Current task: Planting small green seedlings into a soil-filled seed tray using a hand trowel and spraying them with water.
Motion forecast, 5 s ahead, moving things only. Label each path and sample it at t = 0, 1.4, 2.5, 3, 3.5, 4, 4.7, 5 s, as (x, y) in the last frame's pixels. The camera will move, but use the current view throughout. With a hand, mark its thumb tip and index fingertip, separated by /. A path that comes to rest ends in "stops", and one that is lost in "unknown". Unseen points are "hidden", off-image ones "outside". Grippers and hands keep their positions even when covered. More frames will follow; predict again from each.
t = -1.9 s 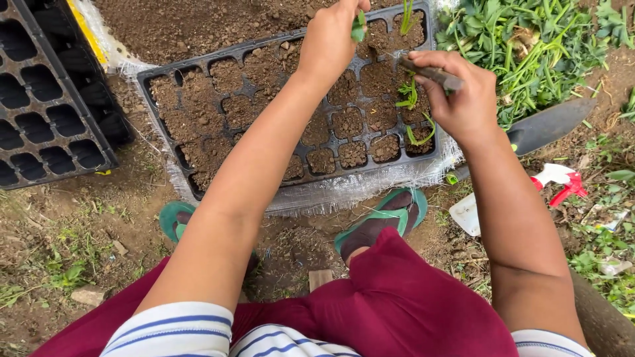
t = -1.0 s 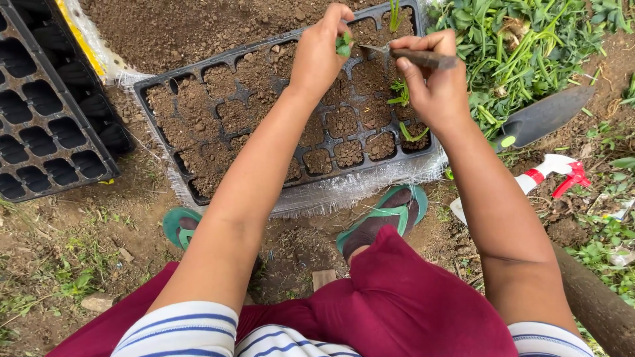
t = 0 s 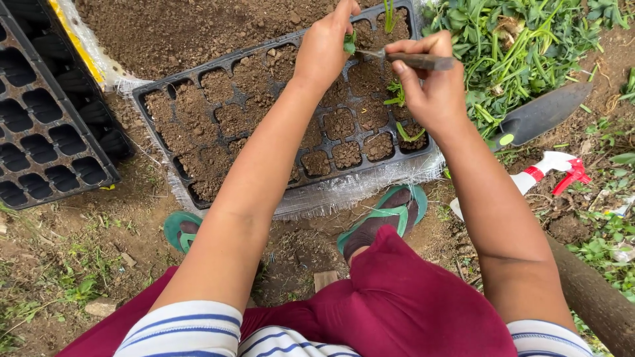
wooden-handled knife: (405, 59) (573, 31) (570, 96) (451, 124) (405, 133) (404, 77) (354, 72) (352, 83)
small broad-leaved seedling: (350, 44) (326, 41) stops
seedling with thick forked stalks: hidden hidden (475, 107) (393, 105) (357, 113) (281, 48) (311, 44) (310, 46)
left hand: (337, 48)/(355, 12) (546, 296)/(543, 298) (466, 151)/(461, 111) (396, 107)/(409, 106) (369, 112)/(386, 107) (290, 50)/(291, 44) (305, 57)/(306, 49) (308, 60)/(303, 52)
right hand: (396, 62)/(413, 54) (559, 44)/(553, 52) (496, 84)/(517, 86) (405, 135)/(425, 109) (385, 127)/(388, 123) (372, 83)/(384, 69) (340, 77)/(349, 67) (339, 91)/(347, 82)

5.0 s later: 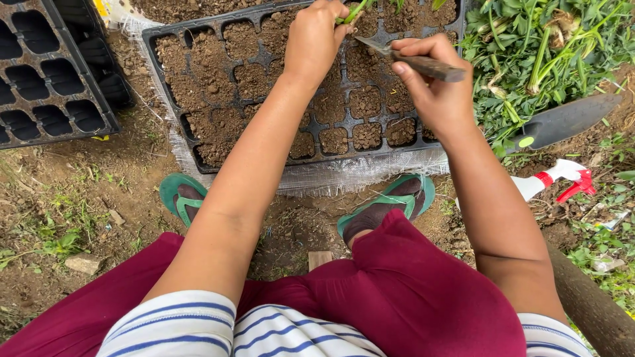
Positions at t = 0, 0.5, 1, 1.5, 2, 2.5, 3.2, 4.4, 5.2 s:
wooden-handled knife: (409, 59) (419, 54) (424, 46) (441, 23) (433, 22) (439, 34) (422, 55) (594, 134) (494, 98)
seedling with thick forked stalks: (354, 13) (360, 24) (365, 29) (357, 32) (356, 38) (358, 24) (358, 28) (355, 21) (355, 21)
light green seedling: hidden hidden hidden hidden hidden hidden hidden (581, 72) (355, 36)
left hand: (348, 28)/(346, 18) (341, 28)/(351, 16) (339, 28)/(349, 22) (345, 27)/(354, 21) (346, 34)/(352, 25) (350, 26)/(354, 22) (344, 26)/(355, 23) (432, 129)/(445, 115) (368, 54)/(371, 51)
right hand: (392, 66)/(404, 57) (402, 57)/(412, 48) (405, 46)/(415, 39) (435, 16)/(441, 10) (420, 17)/(424, 8) (431, 18)/(429, 24) (405, 48)/(407, 45) (569, 99)/(579, 97) (476, 95)/(491, 85)

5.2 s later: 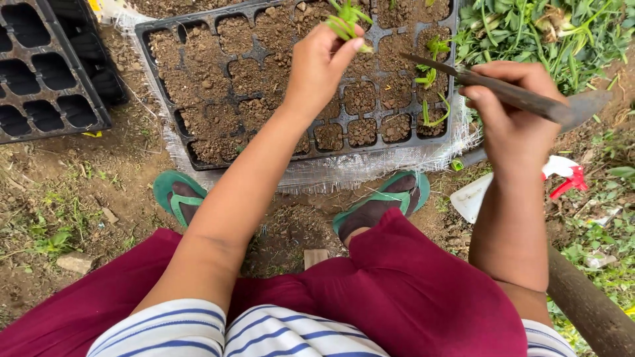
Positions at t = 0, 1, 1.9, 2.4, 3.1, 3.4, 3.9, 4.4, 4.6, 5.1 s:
wooden-handled knife: (486, 84) (447, 86) (466, 93) (447, 82) (449, 99) (459, 94) (461, 79) (465, 97) (450, 88) (481, 97)
light green seedling: (348, 24) (397, 34) (397, 33) (404, 31) (406, 37) (403, 47) (397, 60) (400, 42) (401, 49) (402, 53)
left hand: (361, 42)/(364, 40) (393, 51)/(380, 48) (395, 51)/(381, 46) (397, 50)/(388, 37) (397, 48)/(391, 42) (379, 43)/(387, 45) (377, 56)/(383, 60) (387, 53)/(388, 48) (382, 57)/(385, 51) (383, 56)/(387, 49)
right hand: (468, 81)/(483, 71) (423, 96)/(436, 79) (437, 97)/(452, 79) (430, 86)/(440, 75) (435, 101)/(441, 91) (442, 95)/(447, 84) (444, 73)/(445, 67) (451, 95)/(451, 89) (436, 87)/(437, 79) (469, 91)/(467, 85)

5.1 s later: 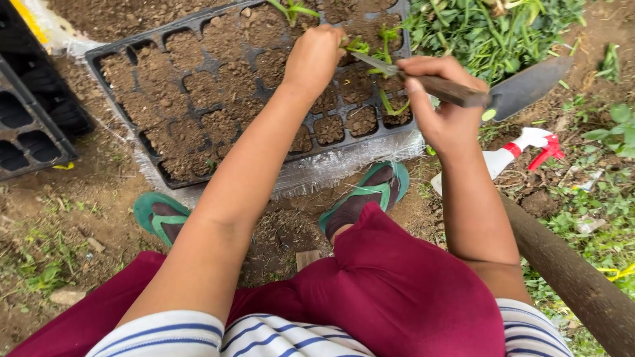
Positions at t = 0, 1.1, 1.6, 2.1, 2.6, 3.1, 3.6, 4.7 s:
wooden-handled knife: (422, 81) (511, 28) (587, 83) (615, 82) (401, 163) (398, 145) (405, 139) (413, 140)
small dark-leaved seedling: hidden hidden hidden hidden (299, 86) (333, 80) (342, 79) (359, 90)
left hand: (339, 52)/(341, 44) (339, 94)/(347, 74) (423, 137)/(435, 113) (358, 79)/(361, 65) (310, 96)/(314, 90) (343, 102)/(342, 97) (348, 99)/(338, 98) (356, 99)/(348, 94)
right hand: (409, 76)/(407, 71) (491, 33)/(500, 26) (520, 39)/(568, 53) (593, 38)/(603, 97) (372, 159)/(380, 151) (376, 139)/(377, 134) (384, 131)/(386, 128) (393, 129)/(392, 132)

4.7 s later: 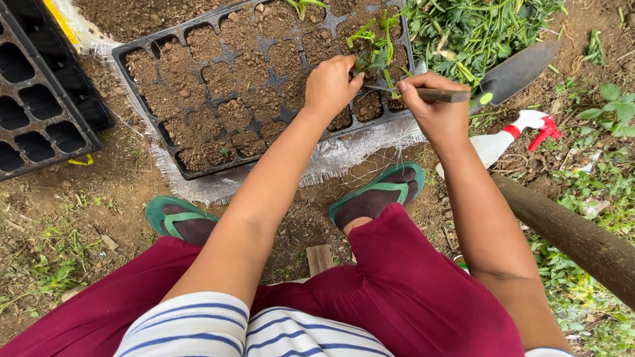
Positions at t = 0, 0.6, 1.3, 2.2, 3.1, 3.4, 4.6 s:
wooden-handled knife: (419, 93) (577, 72) (528, 80) (456, 149) (416, 130) (422, 133) (426, 139)
small dark-leaved seedling: (365, 63) (353, 71) (337, 77) hidden hidden hidden hidden
small dark-leaved seedling: hidden hidden hidden (339, 81) (356, 83) (359, 85) (363, 91)
left hand: (362, 74)/(354, 71) (358, 83)/(353, 72) (384, 95)/(390, 91) (358, 101)/(360, 86) (363, 107)/(359, 111) (364, 109)/(365, 104) (370, 114)/(369, 107)
right hand: (400, 84)/(399, 88) (576, 33)/(568, 53) (509, 68)/(508, 68) (422, 136)/(425, 133) (398, 123)/(399, 122) (406, 126)/(406, 127) (408, 127)/(407, 129)

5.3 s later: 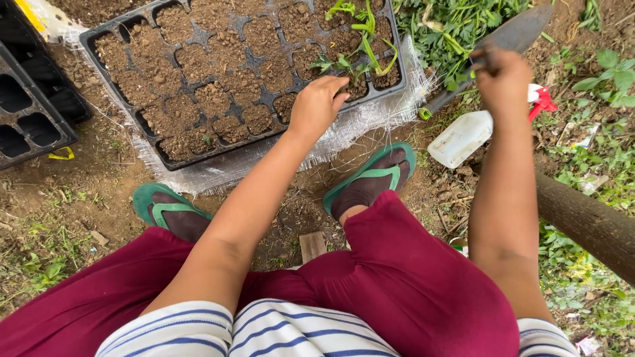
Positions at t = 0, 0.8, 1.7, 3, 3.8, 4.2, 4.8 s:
wooden-handled knife: (486, 61) (468, 76) (361, 44) (328, 39) (359, 32) (501, 54) (510, 56)
thin-stemmed leafy seedling: hidden (421, 67) (273, 23) (298, 9) (299, 10) (297, 11) outside
left hand: (348, 96)/(347, 79) (382, 112)/(382, 88) (269, 24)/(269, 17) (293, 24)/(283, 29) (295, 24)/(278, 36) (290, 31)/(284, 10) (307, 45)/(308, 30)
right hand: (481, 73)/(470, 58) (427, 69)/(436, 61) (335, 33)/(333, 37) (302, 30)/(305, 40) (333, 20)/(332, 27) (495, 37)/(499, 34) (484, 47)/(485, 45)

